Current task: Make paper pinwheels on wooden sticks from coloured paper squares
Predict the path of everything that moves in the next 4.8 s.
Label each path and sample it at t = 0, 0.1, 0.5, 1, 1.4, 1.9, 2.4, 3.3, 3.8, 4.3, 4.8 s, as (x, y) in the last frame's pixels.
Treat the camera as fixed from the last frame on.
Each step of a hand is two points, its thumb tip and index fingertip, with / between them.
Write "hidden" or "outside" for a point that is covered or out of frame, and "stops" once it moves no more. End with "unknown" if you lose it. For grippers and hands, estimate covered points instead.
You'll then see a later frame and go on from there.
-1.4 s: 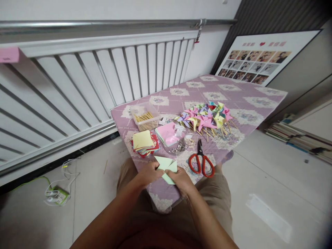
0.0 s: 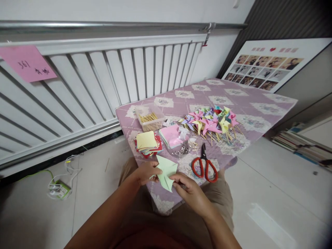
light green paper pinwheel: (166, 172) (166, 174) (167, 174) (168, 175) (170, 173) (170, 173) (169, 172) (172, 177) (169, 170) stops
left hand: (162, 173)/(165, 171) (162, 174)/(165, 172) (163, 174)/(165, 173) (166, 176)/(168, 175) (168, 175)/(169, 175) (168, 175)/(169, 176) (167, 175)/(168, 174) (168, 181)/(176, 179) (166, 172)/(168, 172) (167, 175)/(169, 175) (168, 176)/(170, 176)
right hand: (174, 184)/(168, 179) (173, 183)/(168, 179) (175, 181)/(169, 178) (173, 177)/(174, 183) (172, 175)/(176, 181) (174, 175)/(177, 181) (173, 174)/(176, 175) (176, 168)/(175, 168) (179, 171)/(181, 165) (173, 174)/(175, 178) (175, 171)/(178, 168)

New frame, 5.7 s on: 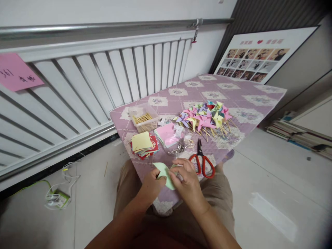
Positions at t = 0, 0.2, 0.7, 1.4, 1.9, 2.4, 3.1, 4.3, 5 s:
light green paper pinwheel: (164, 173) (164, 173) (163, 172) (162, 169) (160, 168) (160, 169) (164, 174) (163, 184) (162, 190)
left hand: (165, 178)/(167, 176) (165, 178)/(167, 177) (166, 177)/(168, 174) (166, 174)/(166, 171) (164, 172)/(164, 170) (164, 172)/(164, 172) (163, 176)/(165, 177) (161, 184)/(163, 182) (161, 187)/(164, 184)
right hand: (171, 170)/(170, 172) (169, 174)/(167, 175) (170, 176)/(165, 173) (171, 179)/(162, 170) (165, 182)/(161, 169) (161, 192)/(161, 170) (165, 174)/(164, 171) (161, 184)/(161, 181) (161, 179)/(164, 181)

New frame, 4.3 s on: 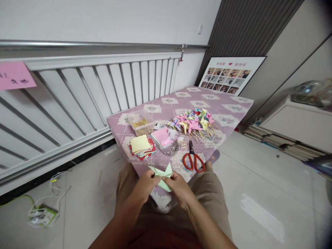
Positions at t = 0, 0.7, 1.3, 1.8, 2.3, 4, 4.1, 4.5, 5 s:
light green paper pinwheel: (163, 176) (163, 181) (160, 177) (154, 169) (158, 163) (157, 159) stops
left hand: (161, 177)/(163, 175) (162, 179)/(164, 176) (160, 173)/(161, 171) (154, 165)/(152, 166) (158, 162)/(157, 162) (156, 158)/(156, 161) (156, 158)/(156, 160) stops
right hand: (162, 175)/(162, 174) (162, 171)/(164, 174) (164, 163)/(163, 162) (163, 185)/(160, 177) (162, 169)/(162, 173) (181, 144)/(180, 147) (178, 144)/(177, 146) (167, 145)/(167, 142) (168, 145)/(169, 145)

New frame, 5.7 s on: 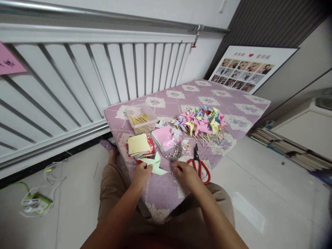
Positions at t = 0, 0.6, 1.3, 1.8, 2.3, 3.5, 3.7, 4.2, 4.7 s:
small metal pin: (172, 172) (169, 171) (163, 168) (158, 167) (154, 167) (154, 169) (154, 168) hidden hidden
right hand: (176, 169)/(174, 172) (172, 172)/(171, 175) (163, 166)/(166, 170) (159, 167)/(159, 170) (156, 169)/(154, 173) (156, 169)/(156, 173) (156, 168)/(156, 172) (155, 166)/(161, 160) (153, 167)/(153, 165)

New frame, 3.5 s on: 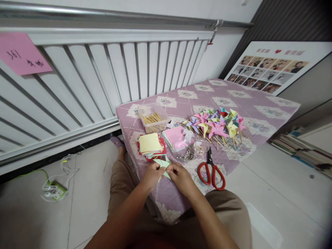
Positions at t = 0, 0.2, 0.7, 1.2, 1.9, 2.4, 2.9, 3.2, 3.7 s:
right hand: (168, 170)/(168, 174) (168, 169)/(168, 174) (168, 167)/(173, 161) (166, 168)/(165, 165) (167, 169)/(166, 169) stops

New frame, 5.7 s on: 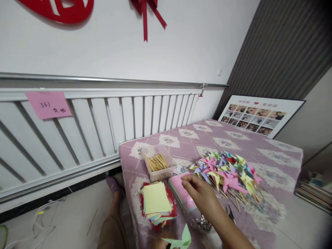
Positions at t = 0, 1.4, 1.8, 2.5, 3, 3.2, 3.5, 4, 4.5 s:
light green paper pinwheel: hidden (180, 244) (178, 242) (176, 241) (177, 242) (178, 242) outside outside outside
wooden stick: hidden (171, 183) (201, 214) (211, 243) outside outside outside outside outside
right hand: (183, 180)/(183, 185) (175, 186)/(174, 187) (208, 221)/(202, 219) outside outside outside outside outside outside

